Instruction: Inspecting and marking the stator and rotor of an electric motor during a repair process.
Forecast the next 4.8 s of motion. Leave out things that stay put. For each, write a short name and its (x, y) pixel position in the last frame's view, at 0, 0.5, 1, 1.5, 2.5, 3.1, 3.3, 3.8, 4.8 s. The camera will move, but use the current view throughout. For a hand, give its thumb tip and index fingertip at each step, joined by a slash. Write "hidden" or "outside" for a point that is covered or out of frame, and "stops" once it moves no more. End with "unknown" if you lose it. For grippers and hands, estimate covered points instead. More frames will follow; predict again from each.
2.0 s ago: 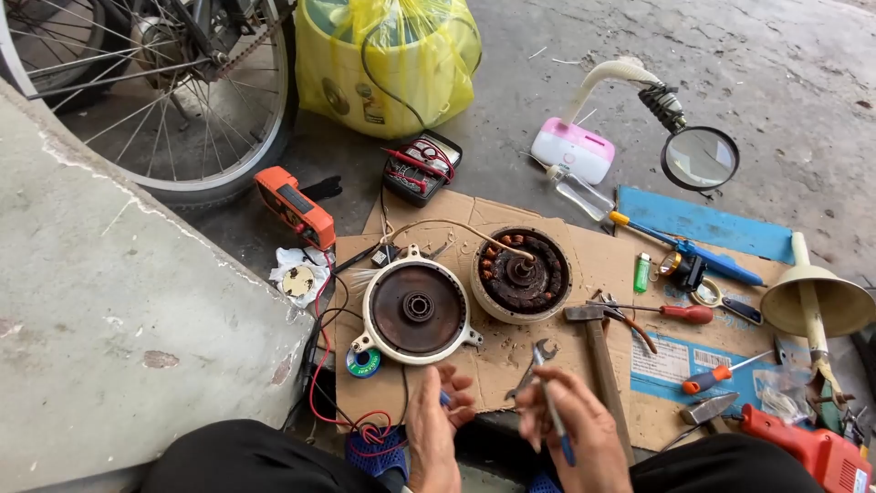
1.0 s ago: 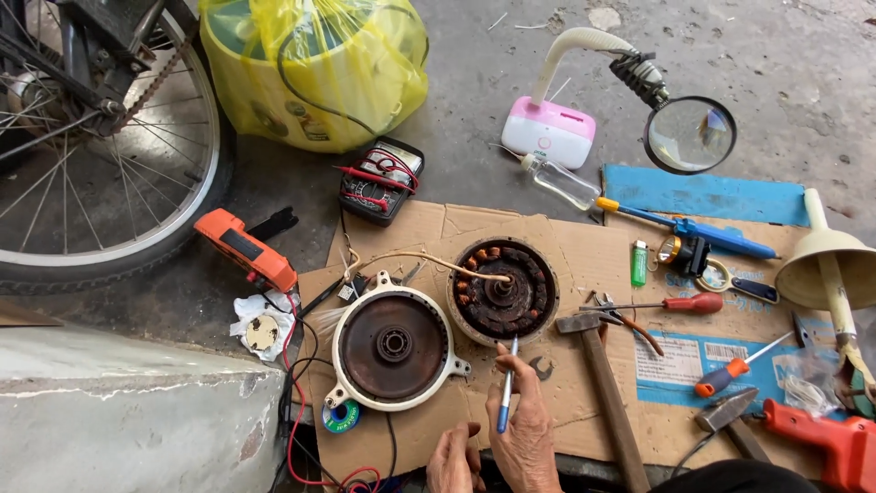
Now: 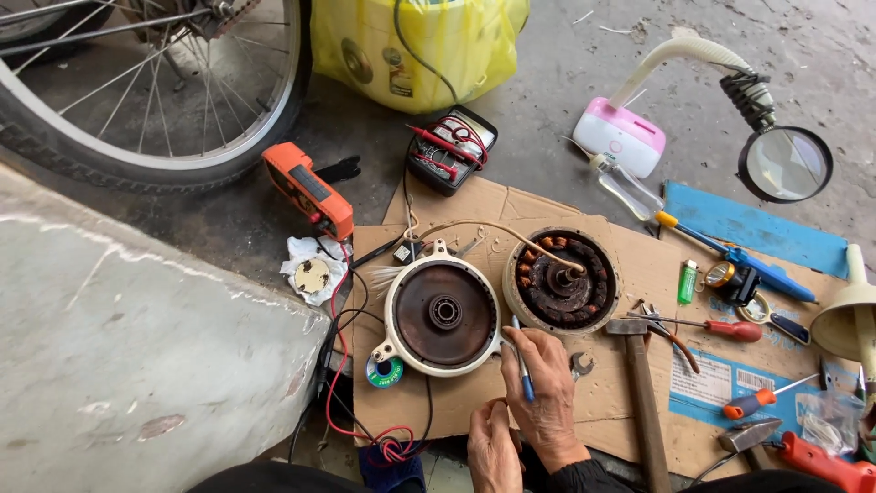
blue and grey marker pen: (523, 360) (523, 354) (537, 345) (552, 332) (549, 331) (547, 330) (550, 331) (550, 331) (564, 332)
right hand: (506, 349)/(506, 328) (515, 344)/(516, 332) (526, 337)/(530, 324) (537, 320)/(535, 316) (539, 320)/(536, 316) (538, 322)/(533, 316) (540, 320)/(536, 315) (540, 321)/(536, 317) (550, 321)/(548, 314)

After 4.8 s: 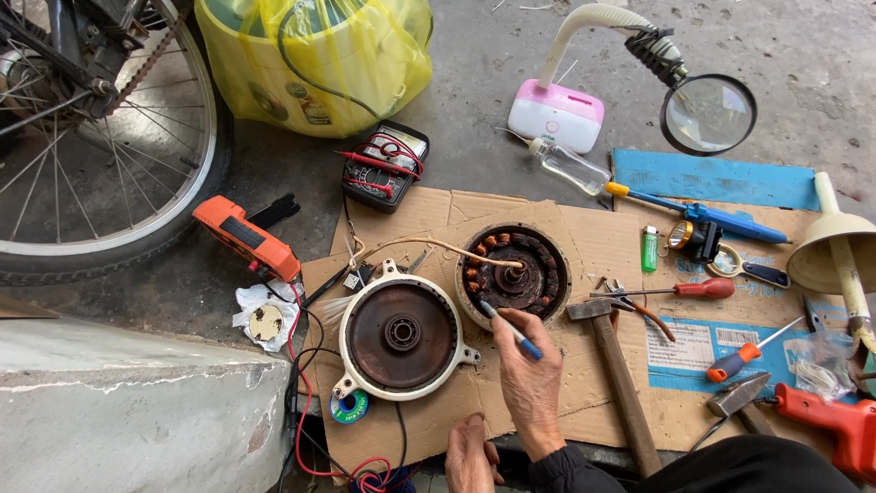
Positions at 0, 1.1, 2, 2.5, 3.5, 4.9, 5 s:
blue and grey marker pen: (512, 330) (519, 373) (496, 368) (497, 357) (504, 358) (486, 358) (487, 359)
motor rotor in white three-lug housing: (401, 336) (401, 336) (398, 332) (397, 330) (400, 333) (396, 360) (396, 359)
left hand: (475, 420)/(488, 419) (425, 407)/(423, 400) unknown
right hand: (496, 322)/(495, 315) (512, 363)/(508, 361) (491, 358)/(485, 357) (492, 347)/(484, 346) (498, 348)/(496, 346) (481, 348)/(473, 347) (480, 348)/(474, 347)

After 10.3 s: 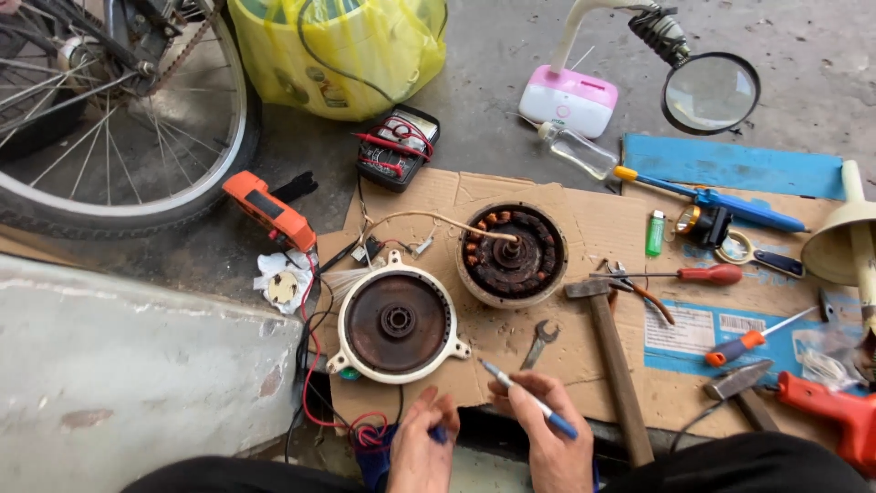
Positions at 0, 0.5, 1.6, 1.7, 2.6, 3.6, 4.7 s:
blue and grey marker pen: (528, 398) (481, 454) (469, 454) (467, 454) (517, 411) (472, 436) (438, 354)
blue marker cap: (438, 433) (424, 414) (450, 410) (451, 409) (461, 403) (440, 403) hidden
left hand: (440, 410)/(434, 390) (418, 387)/(414, 375) (433, 385)/(444, 373) (435, 386)/(446, 372) (434, 376)/(473, 374) (419, 371)/(447, 371) (483, 396)/(496, 402)
right hand: (513, 386)/(507, 379) (468, 449)/(465, 444) (446, 439)/(450, 438) (444, 439)/(447, 439) (492, 398)/(493, 395) (449, 419)/(449, 409) (431, 354)/(432, 330)

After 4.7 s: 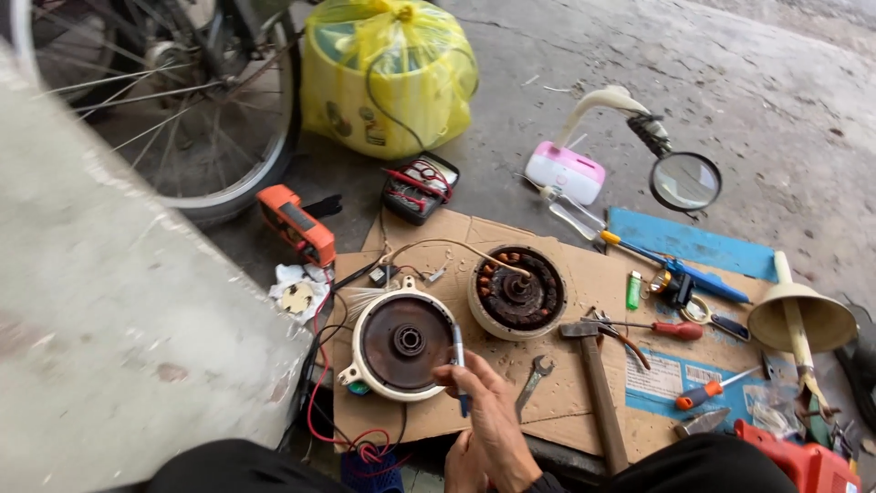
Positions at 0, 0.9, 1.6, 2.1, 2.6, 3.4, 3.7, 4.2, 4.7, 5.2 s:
blue and grey marker pen: (460, 370) (439, 338) (441, 336) (443, 334) (443, 333) (450, 353) (488, 372) (504, 456) (498, 460) (501, 463)
left hand: (475, 430)/(484, 439) (496, 437)/(504, 444) (494, 433)/(505, 444) (494, 428)/(504, 445) (493, 428)/(503, 446) (494, 426)/(511, 434) (481, 415)/(499, 417) (460, 403)/(481, 405) stops
right hand: (456, 368)/(453, 348) (452, 319)/(446, 321) (455, 316)/(449, 319) (457, 315)/(450, 318) (456, 315)/(450, 317) (458, 330)/(451, 335) (486, 343)/(474, 345) (503, 461)/(501, 465) (499, 467)/(495, 461) (500, 467)/(496, 460)

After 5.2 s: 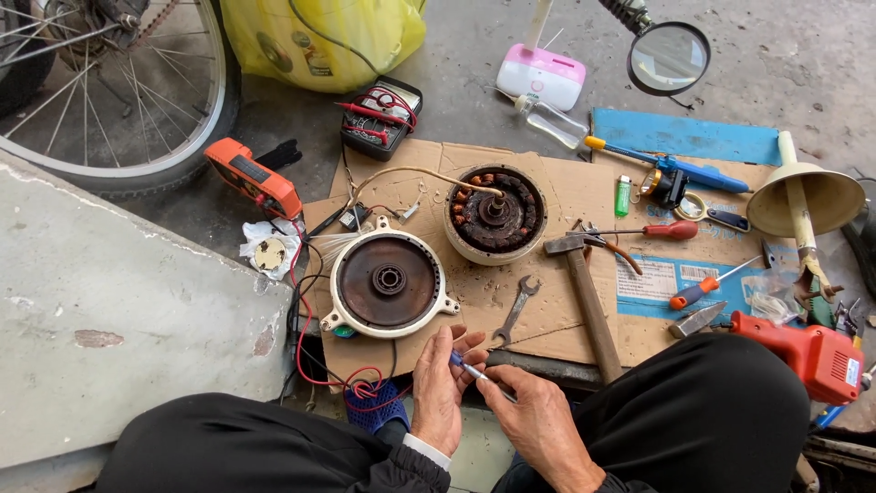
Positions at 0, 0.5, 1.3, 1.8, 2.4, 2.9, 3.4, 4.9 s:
blue and grey marker pen: (483, 379) (490, 338) (422, 276) (422, 274) stops
left hand: (444, 329)/(464, 331) (419, 332)/(438, 327) (434, 331)/(458, 327) (438, 330)/(461, 327) stops
right hand: (482, 383)/(480, 377) (489, 348)/(481, 358) (426, 254)/(420, 266) (429, 251)/(425, 255) stops

